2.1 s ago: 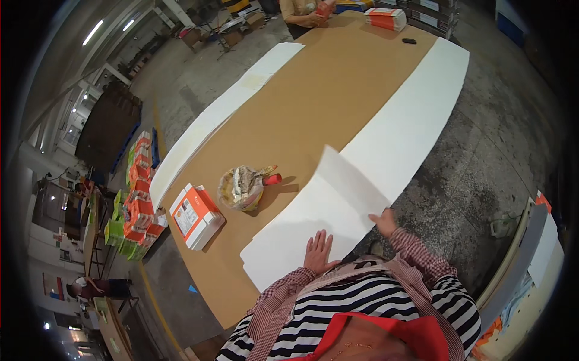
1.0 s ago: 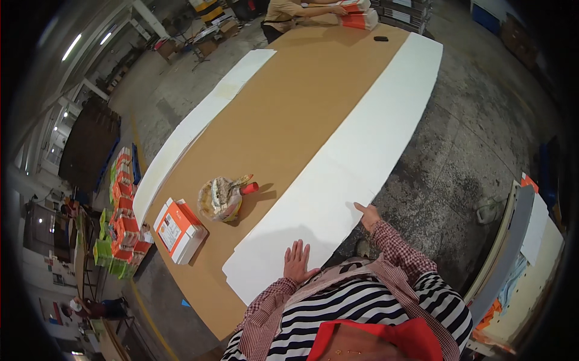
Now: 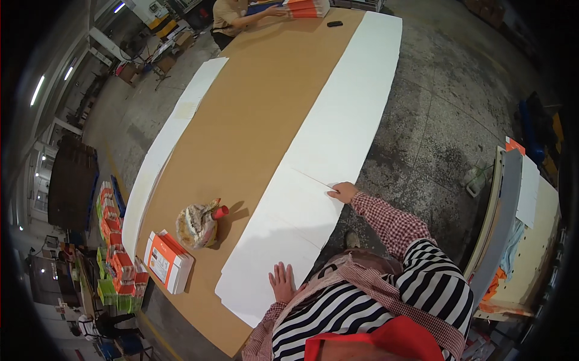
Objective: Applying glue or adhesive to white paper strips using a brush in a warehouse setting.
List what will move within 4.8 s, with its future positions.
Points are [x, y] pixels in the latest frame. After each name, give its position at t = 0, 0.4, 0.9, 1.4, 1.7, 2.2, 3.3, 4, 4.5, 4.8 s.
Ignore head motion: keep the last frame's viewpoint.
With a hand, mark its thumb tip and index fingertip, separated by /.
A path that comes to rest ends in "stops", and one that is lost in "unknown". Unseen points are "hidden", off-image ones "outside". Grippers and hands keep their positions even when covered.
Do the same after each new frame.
stack of white paper sheets: [279, 236] [280, 238] [279, 240] [279, 240] [280, 242] [274, 244] [270, 252] [271, 255] [273, 253] [275, 247]
left hand: [306, 284]/[287, 266] [303, 284]/[287, 264] [303, 285]/[285, 262] [303, 284]/[286, 261] [303, 283]/[285, 261] [309, 279]/[288, 259] stops
right hand: [327, 195]/[336, 193] [331, 192]/[337, 193] [330, 194]/[336, 196] [330, 193]/[336, 195] [336, 187]/[341, 187] [335, 199]/[341, 199] [329, 199]/[340, 199] [329, 200]/[336, 198] [327, 201]/[333, 200] [328, 208]/[332, 204]

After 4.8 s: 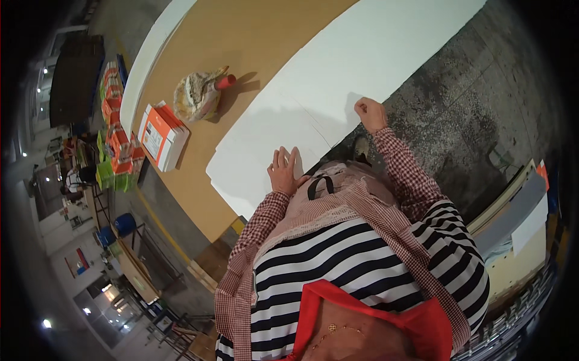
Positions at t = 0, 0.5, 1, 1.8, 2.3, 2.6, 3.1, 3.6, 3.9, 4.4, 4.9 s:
stack of white paper sheets: [282, 134] [279, 135] [278, 135] [275, 136] [273, 143] [266, 144] [267, 146] [267, 146] [266, 147] [265, 148] [266, 143]
right hand: [354, 108]/[360, 105] [346, 109]/[351, 112] [350, 109]/[355, 109] [353, 108]/[356, 105] [356, 105]/[364, 105] [350, 96]/[362, 98] [357, 98]/[362, 100] [349, 101]/[361, 104] [349, 105]/[358, 106] [343, 104]/[353, 112] [337, 109]/[347, 111]

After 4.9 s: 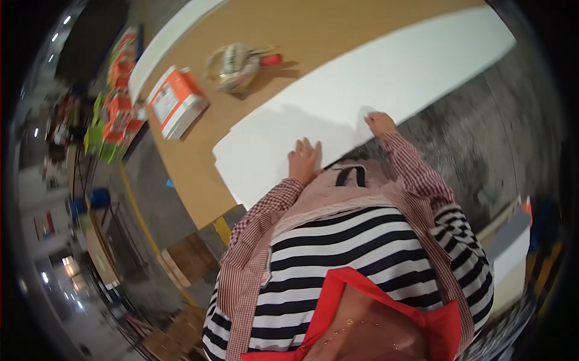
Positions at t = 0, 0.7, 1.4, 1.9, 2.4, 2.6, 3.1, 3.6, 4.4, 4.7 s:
stack of white paper sheets: [291, 134] [304, 136] [298, 134] [298, 133] [295, 134] [297, 134] [296, 135] [293, 135] stops
right hand: [365, 117]/[372, 122] [369, 131]/[374, 126] [366, 124]/[368, 128] [367, 125]/[369, 124] [368, 120]/[372, 125] [369, 119]/[374, 124] [371, 130]/[373, 129] [365, 125]/[371, 127] [363, 136]/[366, 133] [347, 138]/[355, 130]

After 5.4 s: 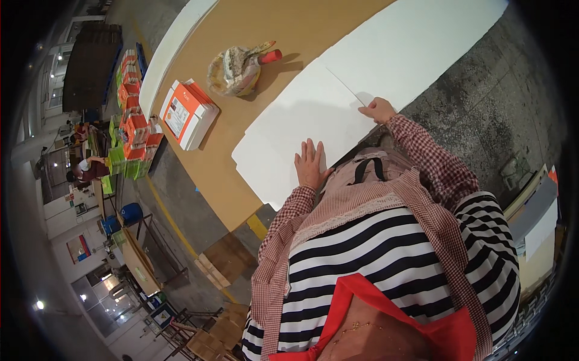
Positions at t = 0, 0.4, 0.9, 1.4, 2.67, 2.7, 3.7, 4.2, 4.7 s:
stack of white paper sheets: [302, 129] [307, 125] [313, 117] [312, 113] [300, 117] [301, 117] [299, 123] stops
right hand: [359, 110]/[371, 110] [364, 106]/[373, 114] [369, 110]/[377, 113] [373, 107]/[380, 108] [366, 117]/[371, 111] [365, 119]/[371, 112] [367, 116]/[369, 107] stops

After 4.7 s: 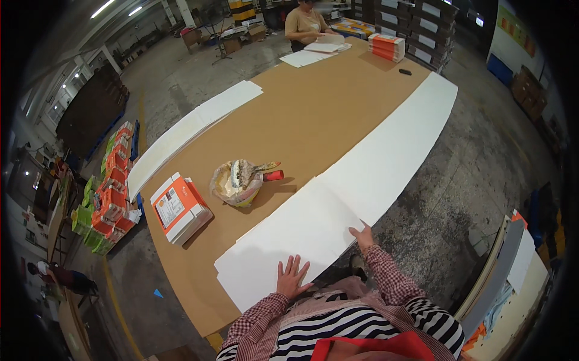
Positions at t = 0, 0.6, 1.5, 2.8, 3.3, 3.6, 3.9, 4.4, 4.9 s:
stack of white paper sheets: [289, 241] [289, 237] [285, 242] [292, 244] [292, 248] [289, 247] [289, 246] [287, 247] [285, 252]
right hand: [351, 227]/[351, 220] [349, 232]/[351, 222] [353, 214]/[355, 211] [364, 220]/[365, 217] [353, 223]/[358, 227] [353, 221]/[359, 224] [357, 225]/[358, 224] [355, 225]/[359, 222] [351, 219]/[360, 222]

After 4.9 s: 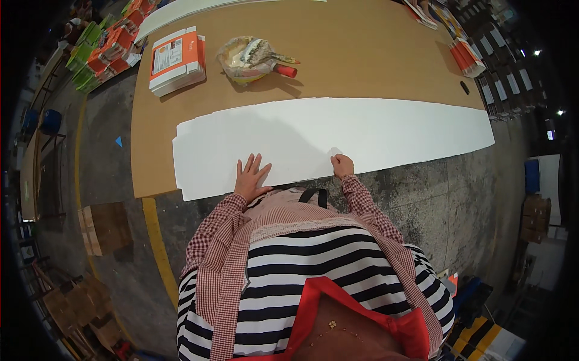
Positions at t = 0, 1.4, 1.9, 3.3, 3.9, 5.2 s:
right hand: [332, 156]/[337, 165] [464, 310]/[501, 257] [438, 339]/[478, 313] outside [363, 355]/[396, 358] [309, 290]/[328, 315]

